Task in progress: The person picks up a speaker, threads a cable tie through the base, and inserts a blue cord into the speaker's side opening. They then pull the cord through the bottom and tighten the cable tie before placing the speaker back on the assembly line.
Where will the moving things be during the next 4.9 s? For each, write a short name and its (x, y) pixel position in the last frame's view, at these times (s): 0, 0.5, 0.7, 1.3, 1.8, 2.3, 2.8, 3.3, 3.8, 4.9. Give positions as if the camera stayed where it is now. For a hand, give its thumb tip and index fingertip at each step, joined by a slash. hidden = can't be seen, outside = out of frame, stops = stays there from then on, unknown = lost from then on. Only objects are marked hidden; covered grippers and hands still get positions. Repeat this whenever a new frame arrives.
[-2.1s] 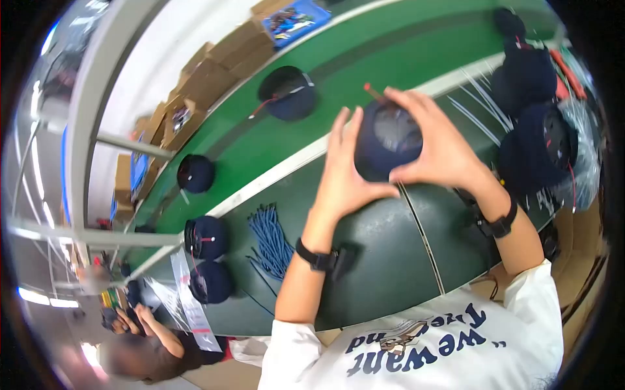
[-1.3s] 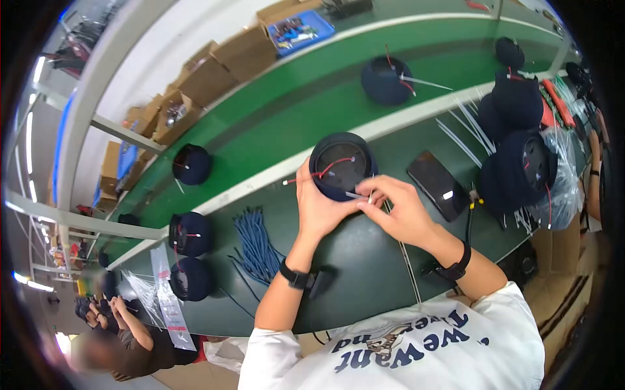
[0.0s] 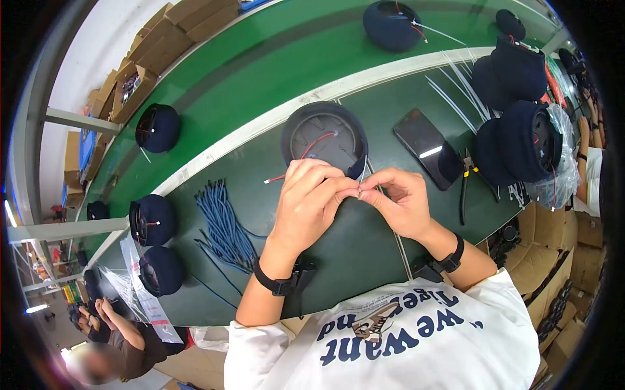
navy fabric round speaker: (324, 142) (325, 143) (326, 142) (326, 143) (323, 147) (326, 147) (335, 156) (334, 163) stops
white cable tie: (360, 186) (367, 186) (363, 188) (361, 187) (343, 186) (365, 176) (389, 205) (371, 215) (367, 226) (374, 207)
left hand: (352, 191)/(352, 183) (353, 193)/(348, 185) (352, 192)/(349, 185) (356, 197)/(352, 188) (313, 183)/(319, 174) (352, 193)/(363, 178) (349, 193)/(360, 183) (348, 213)/(300, 127) (345, 215)/(320, 142) (341, 211)/(319, 195)
right hand: (363, 196)/(360, 188) (368, 196)/(367, 185) (365, 198)/(363, 187) (363, 196)/(360, 187) (436, 168)/(436, 169) (362, 202)/(370, 199) (419, 214)/(426, 214) (359, 209)/(348, 121) (353, 212)/(339, 137) (404, 197)/(396, 190)

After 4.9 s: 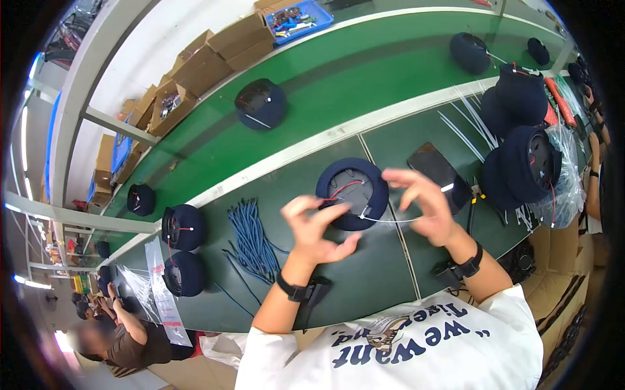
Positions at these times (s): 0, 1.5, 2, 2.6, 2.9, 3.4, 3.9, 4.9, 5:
navy fabric round speaker: (353, 193) (353, 193) (353, 193) (353, 193) (353, 193) (353, 193) (367, 205) (377, 200) (378, 200)
short blue cord: hidden hidden (224, 234) (370, 203) (365, 187) (353, 201) (416, 214) (409, 224) (410, 226)
white cable tie: (386, 220) (386, 220) (386, 220) (386, 220) (386, 220) (386, 220) (403, 209) (435, 187) (435, 189)
left hand: (357, 228)/(339, 214) (259, 220)/(251, 220) (227, 228)/(223, 227) (347, 193)/(355, 192) (350, 183)/(356, 168) (365, 205)/(343, 186) (366, 247)/(359, 175) (382, 235)/(370, 208) (381, 234)/(372, 211)
right hand: (410, 216)/(404, 211) (457, 176)/(422, 166) (456, 203)/(432, 219) (402, 174)/(394, 160) (383, 177)/(375, 168) (368, 201)/(361, 194) (399, 217)/(400, 213) (390, 230)/(389, 225) (390, 231)/(390, 227)

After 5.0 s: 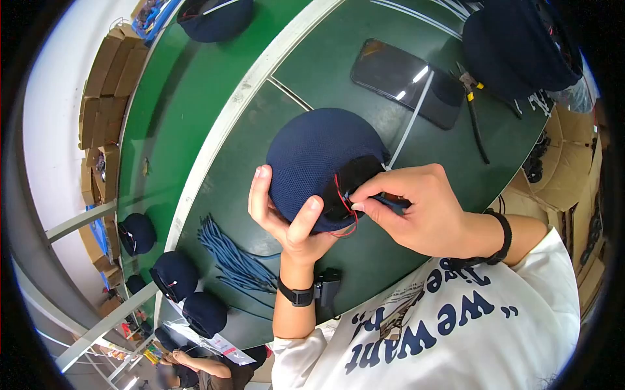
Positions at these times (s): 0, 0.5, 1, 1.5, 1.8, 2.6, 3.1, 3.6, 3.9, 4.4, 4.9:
navy fabric round speaker: (325, 168) (326, 170) (219, 155) (135, 123) (146, 86) stops
navy fabric round speaker: (215, 17) (215, 17) (215, 17) outside (238, 10) (264, 182) (272, 167) (274, 165) (275, 169) (302, 206) (306, 204)
short blue cord: (389, 200) (381, 203) (236, 150) hidden hidden (125, 71) stops
white cable tie: (410, 121) (412, 125) (255, 64) hidden hidden (117, 43) stops
white cable tie: (221, 7) (221, 7) (221, 7) hidden hidden (341, 227) (336, 194) (340, 188) (335, 181) (373, 236) (373, 232)
left hand: (358, 202)/(318, 198) (362, 198)/(319, 200) (282, 169)/(166, 170) (191, 108)/(116, 116) (243, 88)/(188, 50) (333, 232)/(323, 215) (323, 213)/(315, 216) (329, 205)/(321, 204) (339, 203)/(335, 189) (258, 199)/(232, 188) (260, 166)/(261, 166)
right hand: (365, 203)/(362, 198) (362, 206)/(364, 203) (396, 63)/(396, 48) outside (255, 11)/outside (341, 185)/(335, 176) (353, 190)/(346, 179) (345, 201)/(336, 186) (342, 200)/(349, 197) (303, 161)/(310, 128) (293, 158)/(294, 144)

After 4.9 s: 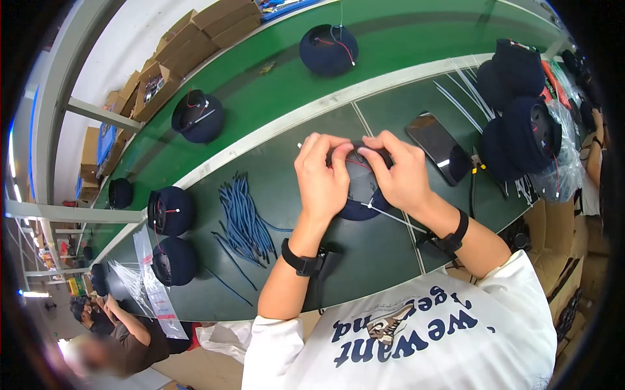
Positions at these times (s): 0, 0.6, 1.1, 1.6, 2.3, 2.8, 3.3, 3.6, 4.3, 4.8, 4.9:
short blue cord: hidden hidden hidden hidden hidden hidden hidden (231, 214) (368, 155) (399, 151) (397, 152)
white cable tie: (394, 217) (396, 219) (381, 213) (391, 224) (392, 228) (406, 218) (393, 227) stops
left hand: (343, 143)/(343, 144) (357, 186)/(349, 152) (371, 216)/(377, 203) (354, 220)/(317, 186) (361, 223)/(344, 153) (372, 216)/(375, 205) (249, 198)/(239, 199) (239, 204)/(235, 206) (366, 173)/(366, 165) (366, 187)/(374, 179) (349, 175)/(356, 170)
right hand: (366, 149)/(370, 141) (376, 186)/(371, 154) (389, 218)/(395, 212) (399, 203)/(389, 143) (370, 220)/(363, 160) (391, 218)/(396, 217) (477, 155)/(448, 151) (427, 165)/(411, 184) (378, 151)/(353, 152) (452, 105)/(429, 96) (445, 107)/(426, 98)

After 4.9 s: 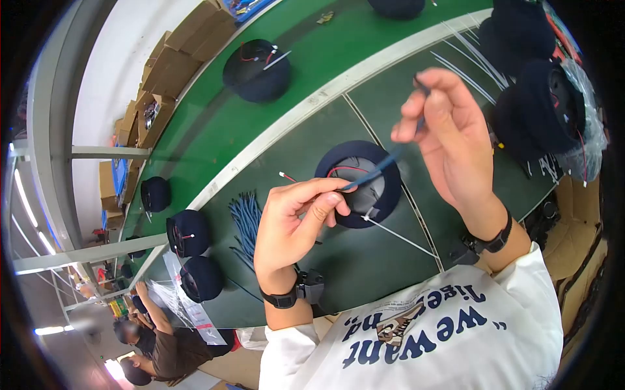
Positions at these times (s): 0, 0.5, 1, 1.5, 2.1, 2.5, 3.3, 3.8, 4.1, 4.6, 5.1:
navy fabric round speaker: (357, 182) (357, 182) (375, 190) (363, 177) (363, 176) (364, 178) (381, 161) (376, 138) (373, 139) (330, 150) (283, 138)
short blue cord: (385, 164) (353, 154) (425, 177) (410, 180) (395, 184) hidden hidden (368, 204) (349, 221) (322, 221) (286, 182)
white cable tie: (400, 237) (400, 237) (423, 199) (441, 161) (430, 148) (426, 150) (414, 150) (386, 159) (379, 161) (369, 139) (317, 110)
left hand: (338, 193)/(346, 184) (327, 183)/(318, 156) (381, 238)/(371, 159) (378, 203)/(352, 178) (380, 197)/(353, 172) (379, 197)/(356, 173) (383, 197)/(364, 169) (384, 197)/(342, 161) (377, 197)/(333, 161) (358, 185)/(280, 175) (323, 164)/(232, 153)
right hand: (436, 102)/(410, 90) (355, 169)/(352, 162) (404, 200)/(406, 193) (395, 217)/(393, 205) (389, 206)/(388, 197) (391, 209)/(385, 202) (378, 199)/(378, 195) (387, 187)/(381, 178) (369, 201)/(360, 188) (400, 151)/(395, 137) (393, 14)/(400, 6)

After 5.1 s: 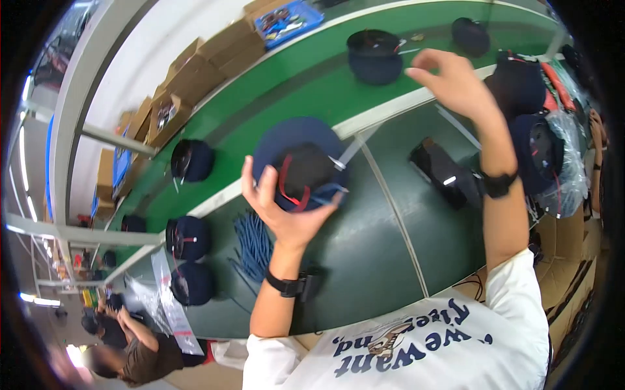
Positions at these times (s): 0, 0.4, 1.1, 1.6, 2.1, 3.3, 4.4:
navy fabric round speaker: (299, 164) (276, 105) (288, 98) stops
navy fabric round speaker: (375, 57) (384, 56) (330, 185) (320, 190) (320, 194) (337, 197) (339, 205)
short blue cord: (328, 193) hidden hidden (295, 99) stops
white cable tie: (356, 144) hidden hidden (307, 78) (307, 78) (307, 78) hidden
white cable tie: (408, 51) (395, 105) (354, 222) (354, 222) (356, 217) (376, 221) (374, 242)
left hand: (337, 190)/(271, 166) (284, 118)/(235, 112) (323, 253)/(323, 231) (344, 232)/(346, 222) (343, 225)/(345, 217) (345, 237)/(302, 173) (347, 252)/(306, 178)
right hand: (413, 72)/(418, 65) (381, 67)/(382, 51) (368, 204)/(356, 189) (361, 218)/(354, 207) (365, 217)/(363, 208) (335, 192)/(323, 162) (357, 237)/(344, 165)

